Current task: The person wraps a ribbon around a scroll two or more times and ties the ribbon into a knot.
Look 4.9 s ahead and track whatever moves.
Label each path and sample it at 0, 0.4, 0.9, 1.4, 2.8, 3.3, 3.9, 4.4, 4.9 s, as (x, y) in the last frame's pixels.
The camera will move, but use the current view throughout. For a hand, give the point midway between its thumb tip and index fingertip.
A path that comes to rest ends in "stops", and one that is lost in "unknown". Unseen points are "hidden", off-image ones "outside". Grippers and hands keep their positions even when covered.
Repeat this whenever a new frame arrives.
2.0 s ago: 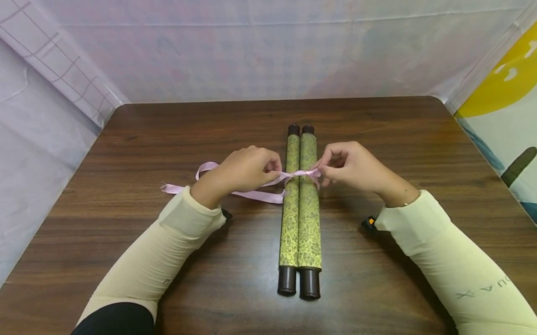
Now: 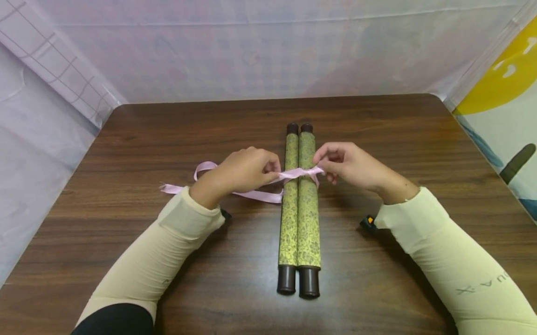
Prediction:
right hand: (314, 166) (316, 175) (316, 178) (313, 178) (314, 184) (318, 160) (335, 175) (345, 185) (362, 186)

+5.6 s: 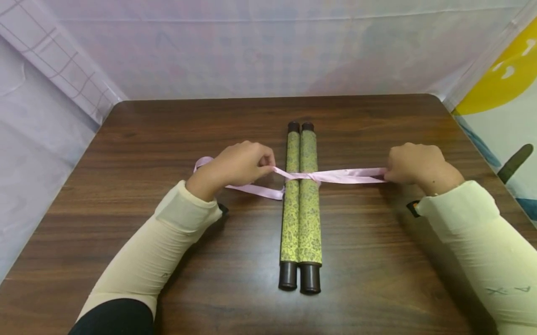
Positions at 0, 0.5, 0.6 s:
right hand: (388, 174) (387, 174) (372, 172)

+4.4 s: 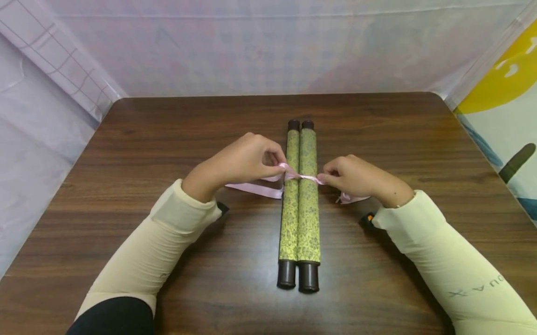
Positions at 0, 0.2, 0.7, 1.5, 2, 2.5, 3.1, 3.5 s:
right hand: (323, 182) (323, 182) (323, 179) (336, 202) (351, 182) (361, 200) (343, 156) (312, 139)

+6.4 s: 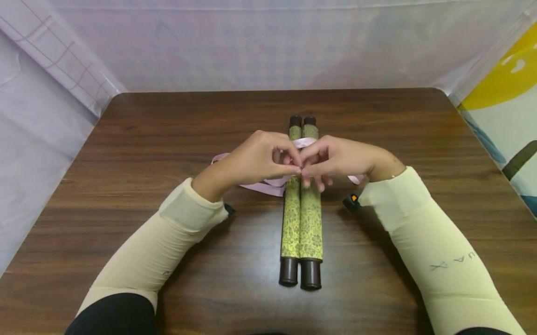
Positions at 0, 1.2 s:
left hand: (297, 171) (279, 142)

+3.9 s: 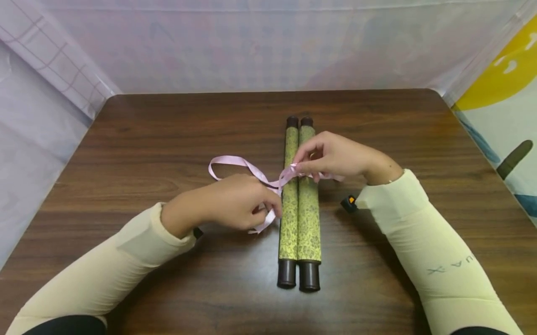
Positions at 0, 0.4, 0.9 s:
left hand: (271, 215) (300, 224) (314, 216)

